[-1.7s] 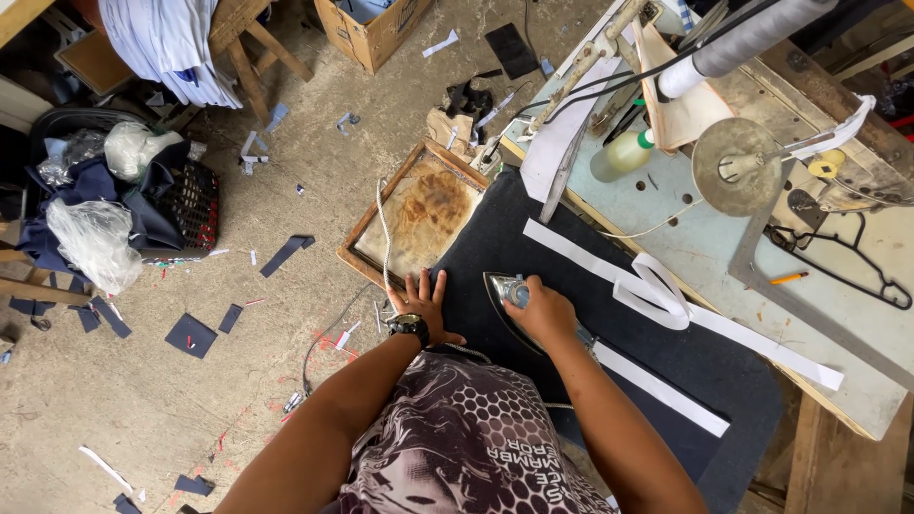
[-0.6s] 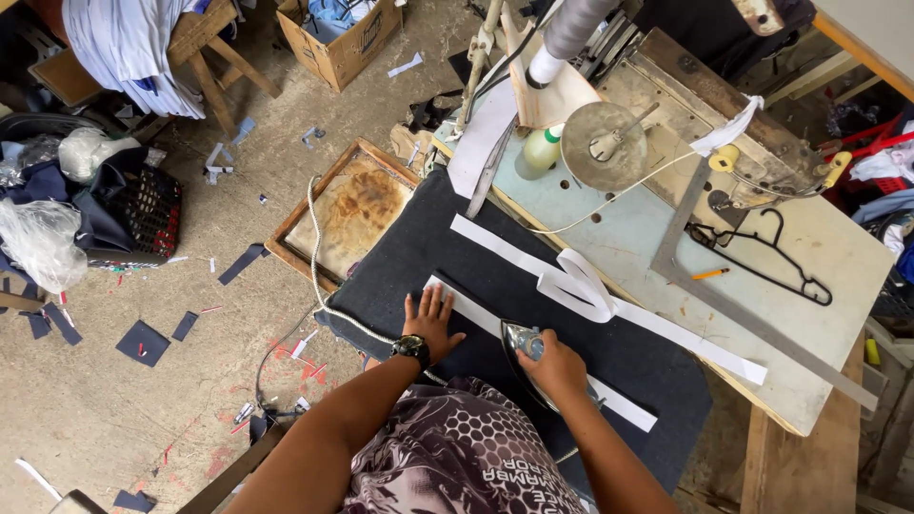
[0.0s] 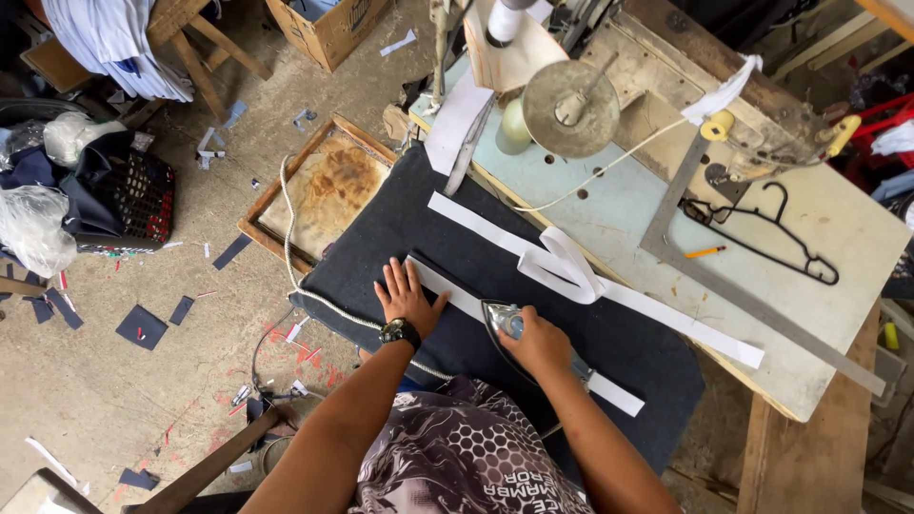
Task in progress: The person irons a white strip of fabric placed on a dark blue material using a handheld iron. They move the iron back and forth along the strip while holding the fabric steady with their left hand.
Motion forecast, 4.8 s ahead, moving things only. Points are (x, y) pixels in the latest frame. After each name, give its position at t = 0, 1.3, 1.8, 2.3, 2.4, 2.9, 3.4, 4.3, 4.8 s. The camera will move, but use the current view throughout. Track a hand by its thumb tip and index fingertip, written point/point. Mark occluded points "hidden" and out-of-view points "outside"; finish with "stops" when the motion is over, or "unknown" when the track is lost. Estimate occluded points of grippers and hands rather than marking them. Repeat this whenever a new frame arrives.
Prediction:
blue and silver clothes iron: (530, 344) (655, 424) (598, 381) (535, 340) (521, 333) (521, 335) (445, 293) (421, 287) (423, 284)
left hand: (449, 295)/(409, 261) (448, 294)/(396, 264) (420, 285)/(373, 261) (406, 291)/(352, 266) (407, 295)/(352, 267) (397, 294)/(349, 266) (369, 290)/(328, 253) (360, 306)/(338, 249) (362, 306)/(341, 250)
right hand: (498, 332)/(525, 324) (632, 423)/(659, 406) (562, 385)/(582, 358) (493, 336)/(517, 318) (480, 328)/(504, 311) (481, 332)/(507, 317) (407, 282)/(435, 269) (391, 277)/(422, 267) (396, 273)/(428, 264)

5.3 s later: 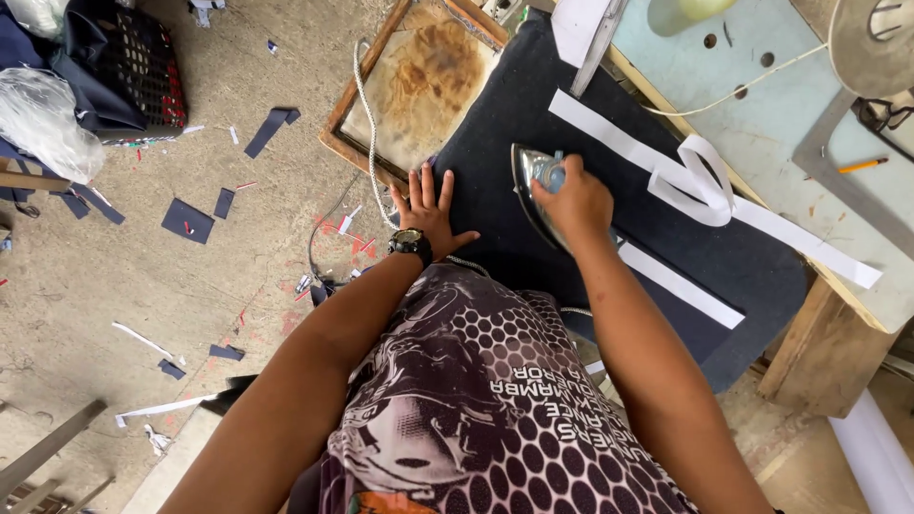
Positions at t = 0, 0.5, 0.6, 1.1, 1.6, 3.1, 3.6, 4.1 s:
blue and silver clothes iron: (560, 200) (557, 222) (556, 217) (550, 208) (545, 205) (580, 228) (634, 260) (606, 238)
left hand: (480, 238)/(450, 171) (479, 239)/(449, 170) (478, 238)/(449, 170) (476, 241)/(448, 173) (476, 240)/(447, 172) (494, 227)/(460, 172) (565, 247)/(551, 196) (537, 237)/(517, 190)
right hand: (530, 185)/(566, 171) (530, 212)/(566, 200) (526, 206)/(563, 194) (521, 191)/(557, 179) (515, 194)/(550, 181) (551, 214)/(583, 202) (603, 246)/(638, 234) (568, 229)/(603, 213)

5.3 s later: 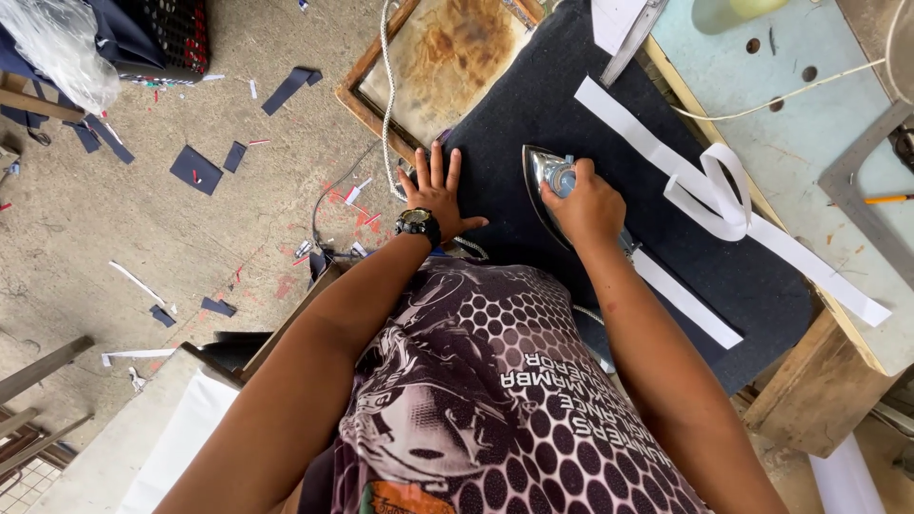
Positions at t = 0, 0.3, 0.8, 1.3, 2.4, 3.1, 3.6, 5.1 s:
blue and silver clothes iron: (571, 204) (571, 204) (571, 203) (604, 237) (628, 250) (688, 303) (717, 334) (751, 362)
right hand: (541, 189)/(577, 176) (540, 189)/(576, 175) (538, 187)/(576, 173) (570, 221)/(605, 207) (587, 234)/(625, 220) (653, 289)/(689, 282) (690, 325)/(723, 318) (723, 348)/(761, 347)

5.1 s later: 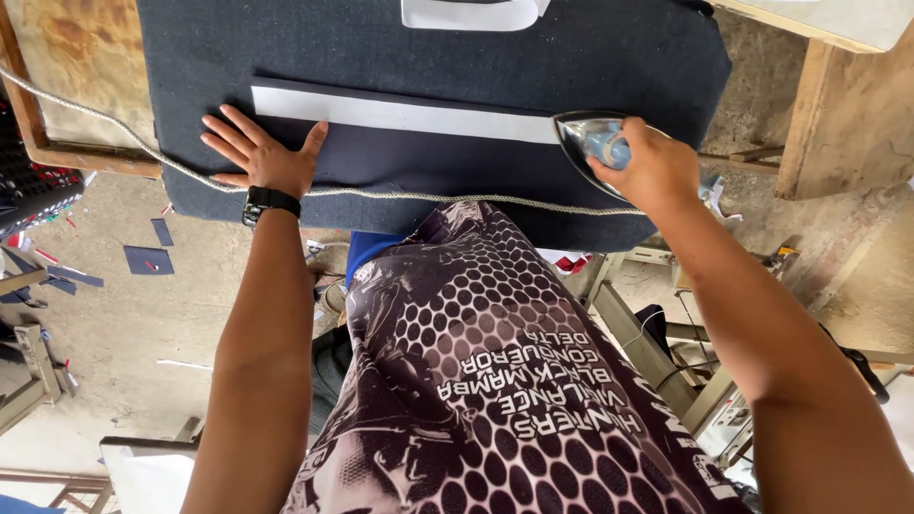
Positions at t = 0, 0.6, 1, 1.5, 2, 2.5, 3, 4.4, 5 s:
blue and silver clothes iron: (624, 158) (655, 233) (641, 276) (637, 275) (656, 237) (662, 193) (672, 169) (593, 151) (549, 150)
left hand: (326, 121)/(224, 109) (532, 166)/(534, 122) (596, 140)/(610, 125) (595, 145)/(617, 131) (595, 157)/(614, 130) (586, 178)/(606, 137) (518, 167)/(514, 125) (263, 98)/(220, 100) (260, 105)/(237, 111)
right hand: (586, 161)/(626, 133) (651, 211)/(685, 222) (643, 262)/(672, 282) (636, 262)/(670, 284) (645, 225)/(681, 230) (640, 180)/(681, 181) (632, 177)/(671, 153) (544, 169)/(575, 136) (494, 162)/(522, 132)

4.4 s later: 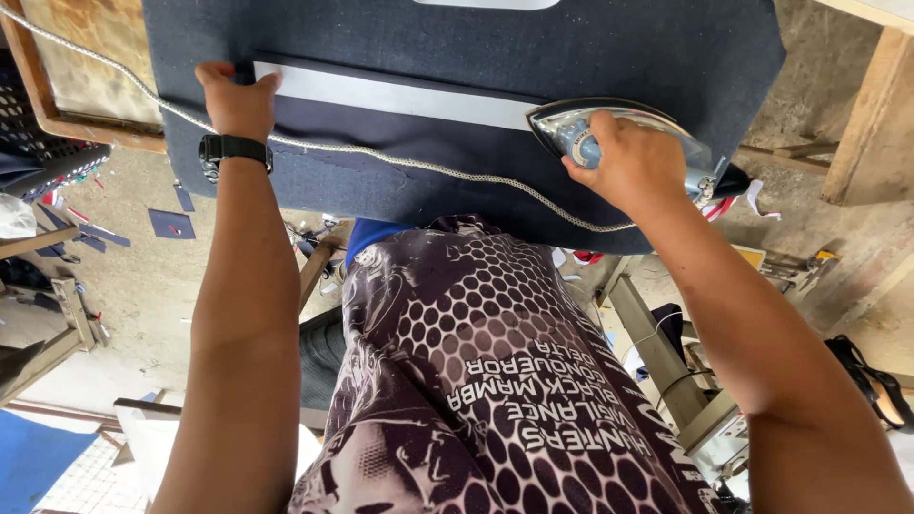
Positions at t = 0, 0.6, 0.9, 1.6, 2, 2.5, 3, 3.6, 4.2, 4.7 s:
blue and silver clothes iron: (621, 146) (572, 143) (638, 149) (708, 171) (690, 167) (651, 152) (635, 173) (599, 144) (683, 172) (712, 182)
left hand: (275, 72)/(231, 73) (273, 79)/(248, 86) (268, 75)/(247, 83) (272, 81)/(230, 89) (262, 77)/(256, 80) (261, 75)/(255, 86) (266, 107)/(267, 101) (285, 92)/(287, 80) (289, 79)/(271, 82) (284, 77)/(266, 78)
right hand: (566, 162)/(603, 128) (512, 153)/(544, 122) (579, 161)/(612, 122) (674, 183)/(717, 155) (655, 178)/(694, 142) (613, 159)/(649, 127) (594, 192)/(629, 151) (538, 156)/(566, 125) (631, 177)/(672, 142) (676, 175)/(730, 161)

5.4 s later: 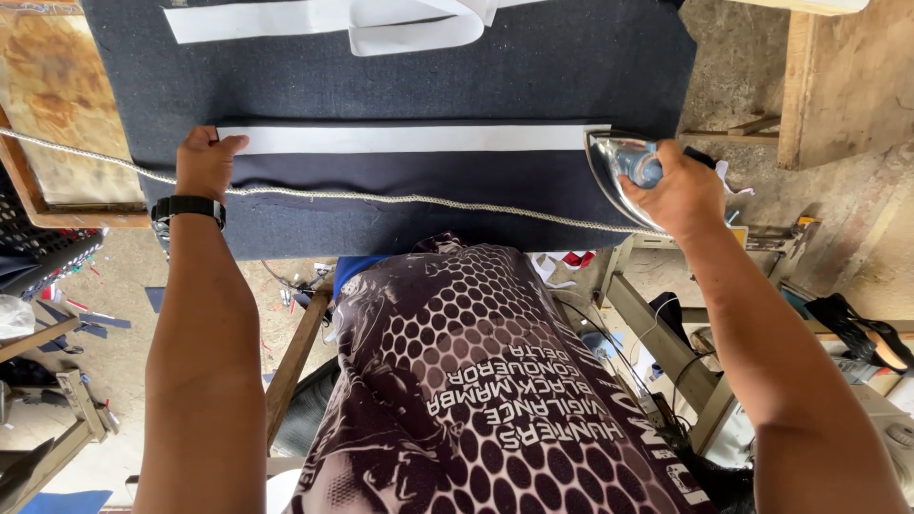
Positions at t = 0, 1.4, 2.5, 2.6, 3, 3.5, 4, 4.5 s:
blue and silver clothes iron: (651, 181) (579, 147) (640, 161) (650, 171) (651, 180) (621, 157) (607, 155) (608, 154)
left hand: (244, 141)/(230, 142) (224, 134)/(209, 151) (226, 133)/(203, 154) (227, 134)/(201, 155) (227, 135)/(203, 158) (230, 137)/(206, 158) (237, 137)/(227, 147) (238, 134)/(228, 144)
right hand: (619, 184)/(659, 161) (532, 163)/(561, 133) (607, 164)/(641, 146) (615, 173)/(652, 154) (624, 183)/(662, 163) (590, 162)/(626, 139) (578, 164)/(613, 128) (579, 164)/(613, 126)

